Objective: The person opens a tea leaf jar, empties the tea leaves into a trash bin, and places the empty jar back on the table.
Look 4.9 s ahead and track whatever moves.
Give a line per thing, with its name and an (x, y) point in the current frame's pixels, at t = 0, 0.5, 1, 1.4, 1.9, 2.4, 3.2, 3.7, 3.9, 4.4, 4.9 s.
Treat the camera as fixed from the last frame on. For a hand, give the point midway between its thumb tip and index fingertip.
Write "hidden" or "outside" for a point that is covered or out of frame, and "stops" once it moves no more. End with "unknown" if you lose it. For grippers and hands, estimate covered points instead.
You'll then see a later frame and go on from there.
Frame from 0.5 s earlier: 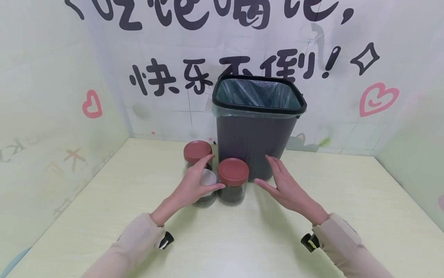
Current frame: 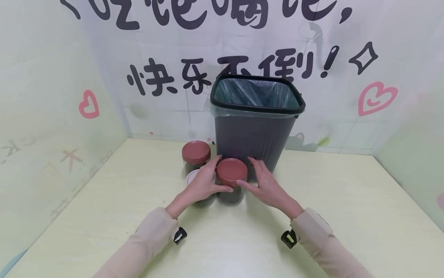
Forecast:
clear tea jar: (231, 190) (230, 189) (238, 194) (244, 199) stops
red jar lid: (232, 170) (232, 171) (239, 176) (246, 180) stops
left hand: (221, 172) (223, 174) (231, 180) (237, 185) (241, 190) stops
right hand: (237, 170) (230, 173) (237, 178) (240, 182) stops

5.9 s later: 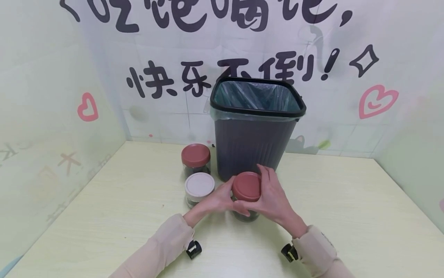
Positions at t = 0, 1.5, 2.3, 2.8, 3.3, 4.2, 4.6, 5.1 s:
clear tea jar: (246, 204) (245, 204) (246, 200) (248, 197) (247, 197) (249, 198) (249, 199) (246, 195)
red jar lid: (248, 186) (247, 185) (254, 180) (282, 183) (284, 194) stops
right hand: (240, 183) (239, 185) (245, 179) (274, 180) (277, 193) (275, 195) (275, 190) (285, 164)

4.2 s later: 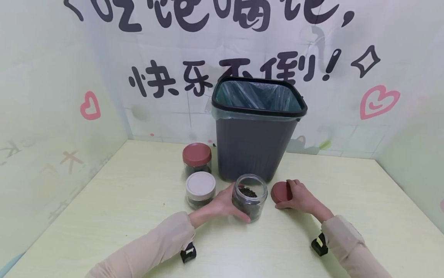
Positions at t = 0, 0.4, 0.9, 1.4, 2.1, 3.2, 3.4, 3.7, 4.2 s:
clear tea jar: (250, 198) (250, 198) (247, 194) (228, 167) (186, 99) (214, 71) (217, 71) (220, 70) (223, 69)
left hand: (241, 201) (242, 200) (240, 196) (223, 169) (180, 104) (203, 73) (205, 72) (207, 68) (211, 64)
right hand: (276, 194) (275, 190) (286, 163) (303, 115) (292, 102) (284, 103) (286, 104) stops

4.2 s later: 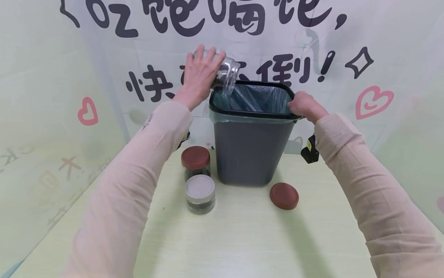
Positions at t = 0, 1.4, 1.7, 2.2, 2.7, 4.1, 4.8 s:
clear tea jar: (219, 73) (226, 70) (227, 69) (230, 71) (232, 74) (239, 83) (240, 79)
left hand: (208, 68) (224, 67) (226, 66) (231, 70) (231, 76) (239, 86) (240, 81)

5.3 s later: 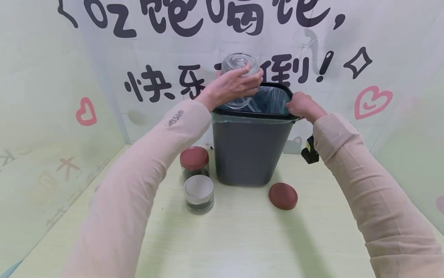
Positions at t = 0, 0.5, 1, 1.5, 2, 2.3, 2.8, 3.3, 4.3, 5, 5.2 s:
clear tea jar: (239, 80) (236, 80) (242, 83) (239, 78) (238, 80) (237, 77) (239, 79) (241, 82) (230, 68) (202, 63) (190, 70)
left hand: (233, 77) (229, 79) (236, 85) (238, 72) (230, 78) (235, 72) (239, 80) (234, 82) (220, 63) (193, 67) (185, 75)

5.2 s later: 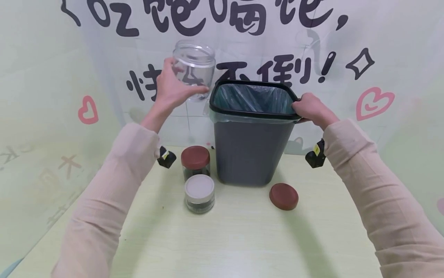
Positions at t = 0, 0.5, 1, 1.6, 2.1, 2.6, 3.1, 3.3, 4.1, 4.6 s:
clear tea jar: (193, 69) (181, 108) (205, 150) (244, 184) (253, 195) (259, 197) (262, 195) (265, 195) (273, 192) (277, 190)
left hand: (187, 74) (178, 110) (200, 152) (238, 188) (245, 196) (249, 198) (252, 197) (255, 196) (261, 196) (264, 195)

